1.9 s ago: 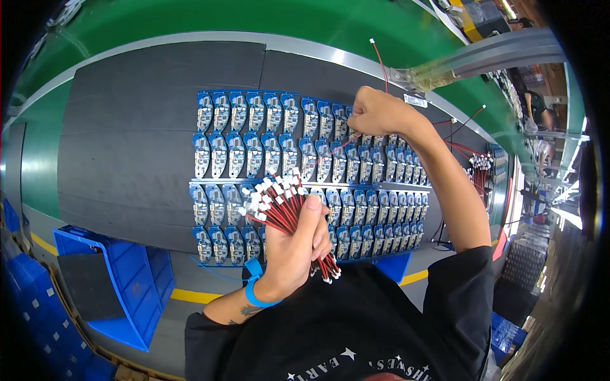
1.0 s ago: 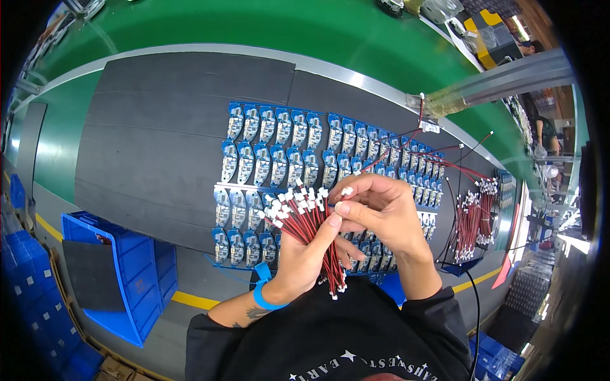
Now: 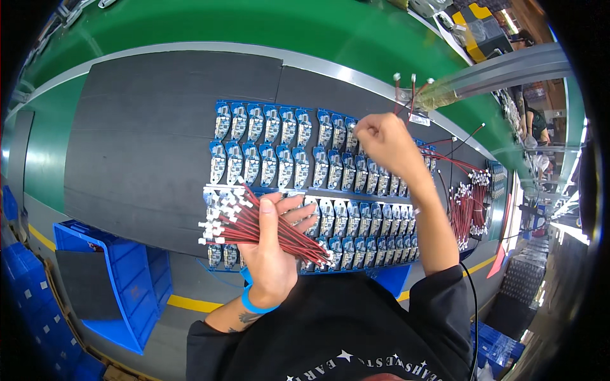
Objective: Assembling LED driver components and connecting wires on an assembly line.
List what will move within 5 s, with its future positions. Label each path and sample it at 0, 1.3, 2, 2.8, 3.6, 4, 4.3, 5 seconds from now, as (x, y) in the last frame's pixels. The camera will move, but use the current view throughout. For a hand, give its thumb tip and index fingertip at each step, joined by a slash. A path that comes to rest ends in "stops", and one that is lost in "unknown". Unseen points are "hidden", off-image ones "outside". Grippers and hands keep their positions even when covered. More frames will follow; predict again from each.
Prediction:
bundle of red and black wires with white connectors: (259, 229) (296, 232) (275, 229) (283, 226) (261, 226) (268, 225) stops
red and black wire with white plugs: hidden (316, 219) (396, 152) (380, 115) hidden hidden hidden hidden
red and black wire with white plugs: hidden hidden hidden hidden (351, 115) (383, 111) (381, 106) (357, 102)
left hand: (262, 202)/(275, 193) (317, 220)/(334, 208) (280, 203)/(295, 196) (302, 208)/(315, 197) (272, 200)/(280, 195) (285, 204)/(292, 199) (286, 205)/(293, 199) (290, 209)/(297, 204)
right hand: (364, 130)/(363, 133) (325, 208)/(319, 202) (353, 128)/(354, 130) (352, 112)/(361, 115) (321, 107)/(323, 105) (345, 112)/(344, 111) (343, 113)/(344, 111) (345, 118)/(345, 116)

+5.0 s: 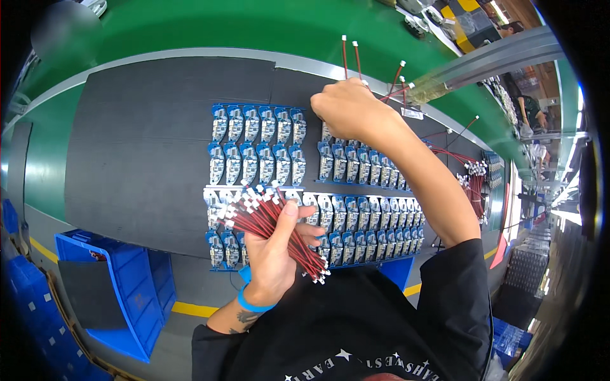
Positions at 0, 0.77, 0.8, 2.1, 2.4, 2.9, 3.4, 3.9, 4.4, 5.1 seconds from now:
bundle of red and black wires with white connectors: (271, 226) (250, 229) (250, 229) (259, 224) (275, 226) (293, 231) (267, 231) (264, 230) stops
red and black wire with white plugs: hidden (326, 122) (325, 122) (337, 117) (330, 113) (305, 101) stops
red and black wire with white plugs: hidden hidden hidden hidden hidden (327, 132) (322, 89) (323, 90) (310, 87) (313, 92)
left hand: (289, 206)/(295, 201) (252, 202)/(261, 194) (252, 202)/(260, 194) (278, 208)/(288, 199) (294, 213)/(310, 210) (314, 225)/(326, 225) (286, 217)/(296, 216) unknown
right hand: (338, 117)/(337, 115) (302, 108)/(301, 114) (301, 109)/(302, 115) (307, 125)/(314, 124) (278, 120)/(283, 115) (370, 10)/(333, 2) (296, 116)/(300, 114) (300, 122)/(299, 120) (303, 126)/(310, 120) (293, 118)/(294, 117)

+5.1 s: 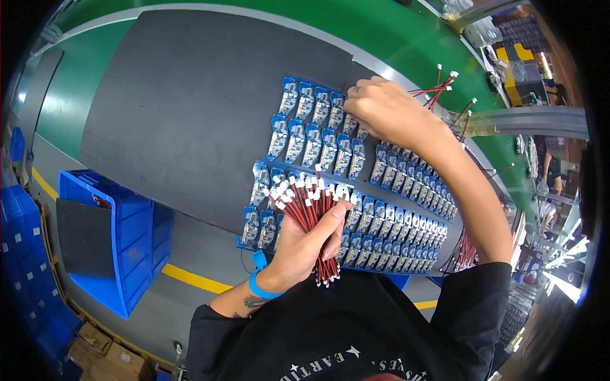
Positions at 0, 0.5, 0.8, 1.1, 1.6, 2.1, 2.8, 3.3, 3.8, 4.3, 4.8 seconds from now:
bundle of red and black wires with white connectors: (312, 213) (314, 221) (307, 214) (280, 217) (289, 217) (290, 218) (300, 219) (278, 218) (286, 220) stops
red and black wire with white plugs: (400, 97) (380, 69) stops
red and black wire with white plugs: hidden (334, 232) (333, 222) (396, 188) (378, 116) (378, 115) (389, 120) stops
red and black wire with white plugs: hidden hidden hidden hidden hidden hidden (313, 228) (344, 152) (377, 106) (373, 101) (378, 82)
left hand: (339, 207)/(348, 206) (342, 213)/(354, 210) (328, 200)/(339, 193) (278, 191)/(294, 181) (300, 196)/(311, 191) (305, 198)/(318, 193) (329, 210)/(336, 202) (295, 195)/(305, 180) (307, 200)/(318, 191) (307, 199)/(319, 190) (316, 205)/(328, 197)
right hand: (361, 113)/(362, 113) (352, 204)/(346, 195) (348, 197)/(340, 190) (420, 140)/(419, 130) (349, 104)/(352, 100) (354, 104)/(352, 105) (331, 201)/(330, 191) (349, 125)/(343, 122) (340, 95)/(344, 96) (338, 96)/(340, 95) (332, 95)/(333, 93)

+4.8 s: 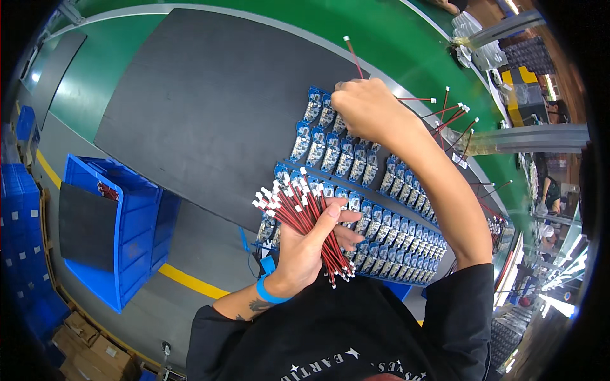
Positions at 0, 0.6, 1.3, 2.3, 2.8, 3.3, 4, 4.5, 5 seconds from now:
bundle of red and black wires with white connectors: (305, 219) (310, 220) (287, 216) (292, 216) (299, 218) (294, 216) (273, 218) (272, 217) (284, 218)
red and black wire with white plugs: (393, 100) (375, 79) stops
red and black wire with white plugs: hidden hidden (326, 216) (360, 111) (358, 102) (356, 67) stops
red and black wire with white plugs: hidden hidden hidden hidden hidden (352, 174) (322, 202) (352, 107) (351, 104)
left hand: (332, 208)/(342, 203) (340, 210)/(339, 212) (310, 195)/(322, 210) (317, 197)/(320, 205) (328, 204)/(332, 208) (313, 198)/(326, 206) (300, 193)/(303, 209) (286, 190)/(303, 199) (303, 196)/(312, 207)
right hand: (350, 110)/(351, 108) (311, 196)/(307, 175) (334, 213)/(332, 197) (343, 107)/(343, 107) (329, 106)/(327, 103) (375, 115)/(360, 112) (332, 208)/(322, 196) (325, 101)/(330, 97) (329, 98)/(331, 99)

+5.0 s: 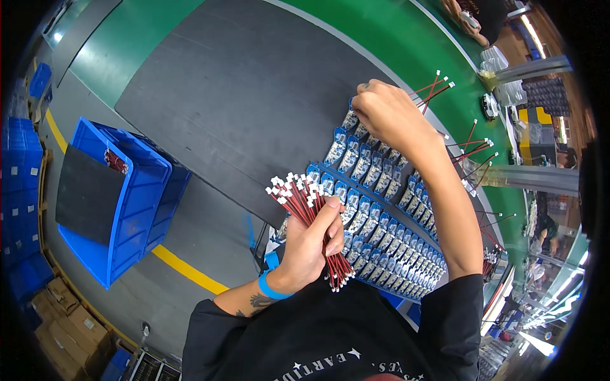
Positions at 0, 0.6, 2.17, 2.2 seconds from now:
red and black wire with white plugs: (389, 119) (398, 97) stops
left hand: (332, 199)/(339, 210) (341, 216)/(349, 218) (336, 225)/(346, 213) (335, 225)/(346, 214)
right hand: (367, 109)/(369, 110) (347, 128)/(348, 122) (353, 211)/(352, 204) (353, 210)/(353, 202)

